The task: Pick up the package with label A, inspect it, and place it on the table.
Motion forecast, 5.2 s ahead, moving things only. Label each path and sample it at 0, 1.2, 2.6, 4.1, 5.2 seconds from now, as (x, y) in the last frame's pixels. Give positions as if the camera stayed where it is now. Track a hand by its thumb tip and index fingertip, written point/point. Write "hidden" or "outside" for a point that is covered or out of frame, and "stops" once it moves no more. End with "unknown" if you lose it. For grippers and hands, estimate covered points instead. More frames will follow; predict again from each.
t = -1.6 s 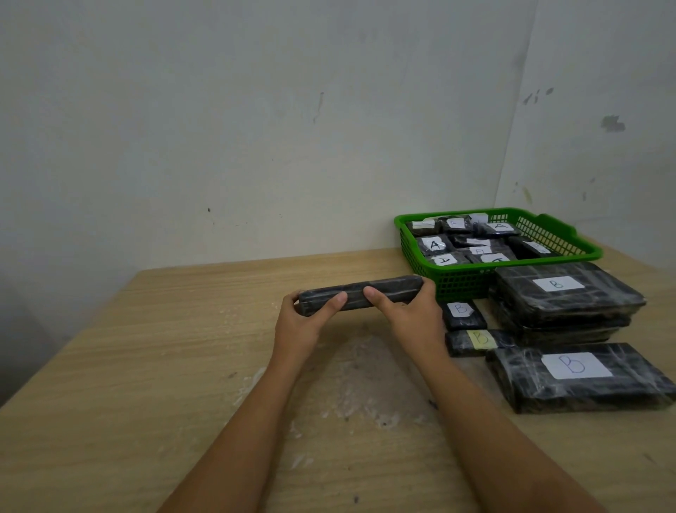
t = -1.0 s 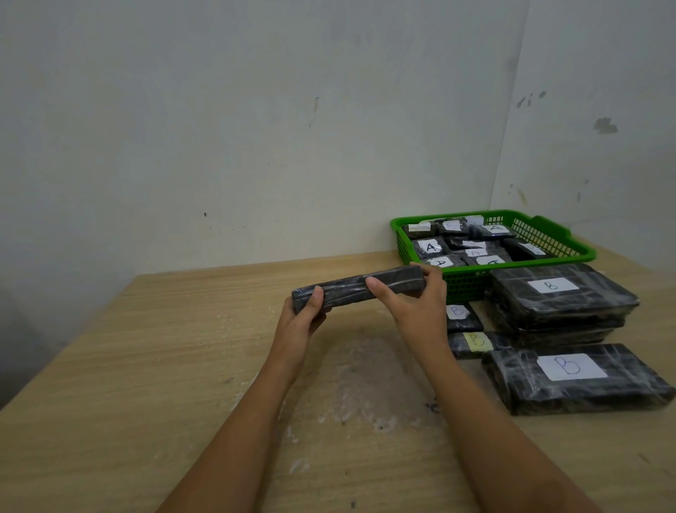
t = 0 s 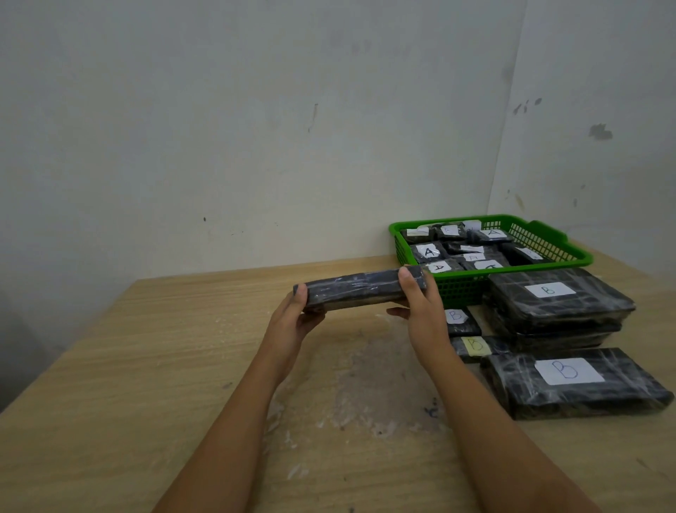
black wrapped package labeled A: (359, 290) (349, 301) (362, 309) (348, 302) (345, 295)
left hand: (304, 286)/(321, 290) (315, 296)/(313, 294) (337, 306)/(318, 282) (323, 295)/(314, 302) (314, 289)/(295, 275)
right hand: (400, 269)/(405, 264) (384, 281)/(381, 284) (372, 298)/(407, 280) (378, 297)/(388, 280) (372, 299)/(381, 275)

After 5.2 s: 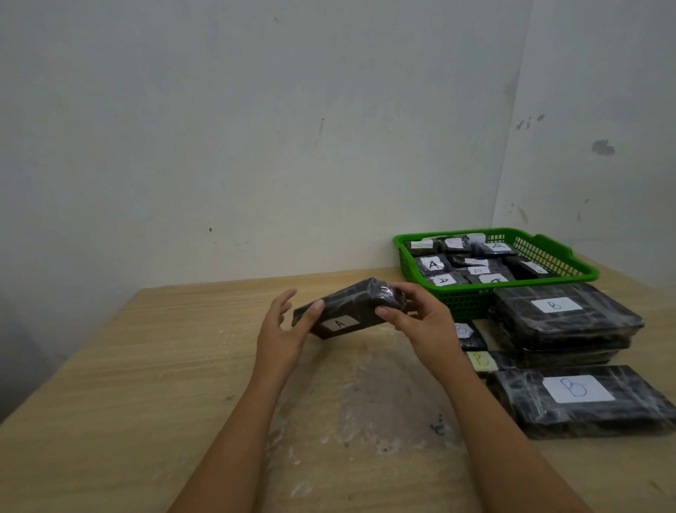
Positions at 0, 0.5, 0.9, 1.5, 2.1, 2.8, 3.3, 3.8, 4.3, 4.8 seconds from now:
black wrapped package labeled A: (350, 308) (352, 310) (355, 315) (348, 317) (352, 314) (351, 315) (356, 330) (351, 317) (356, 308) (356, 314)
left hand: (319, 302)/(300, 287) (341, 305)/(335, 308) (344, 317)/(340, 321) (346, 309)/(339, 318) (349, 318)/(341, 313) (329, 297)/(332, 300) (349, 332)/(319, 296) (334, 300)/(329, 288) (346, 292)/(344, 286) (346, 309)/(345, 318)
right hand: (377, 312)/(386, 288) (368, 308)/(368, 290) (369, 304)/(361, 299) (354, 317)/(357, 302) (369, 305)/(361, 298) (362, 318)/(363, 303) (363, 307)/(373, 288) (363, 320)/(372, 281) (368, 299)/(368, 283) (357, 311)/(355, 302)

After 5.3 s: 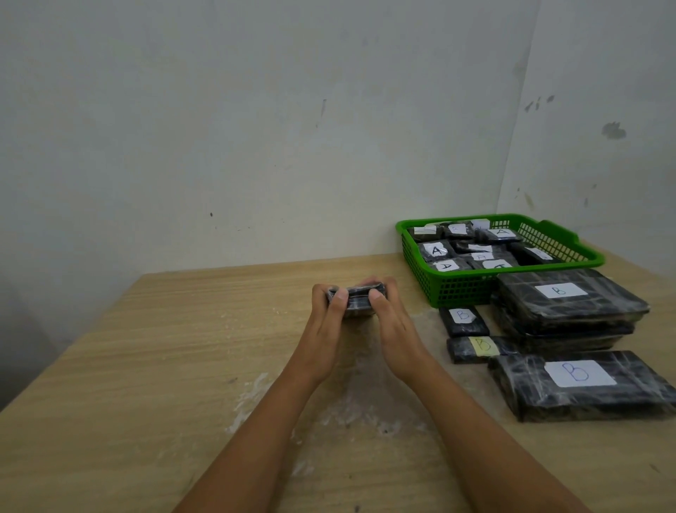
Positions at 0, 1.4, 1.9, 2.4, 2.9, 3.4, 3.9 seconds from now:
black wrapped package labeled A: (356, 299) (358, 307) (362, 298) (422, 298) (587, 350) (601, 368) (604, 369)
left hand: (344, 288)/(346, 303) (320, 312)/(334, 291) (350, 334)/(325, 270) (382, 324)/(364, 280) (547, 379)/(500, 318) (554, 408)/(511, 333) (556, 399)/(505, 328)
right hand: (371, 290)/(358, 287) (390, 286)/(393, 277) (403, 286)/(412, 276) (475, 303)/(485, 275) (656, 363)/(660, 333) (671, 378)/(669, 354) outside

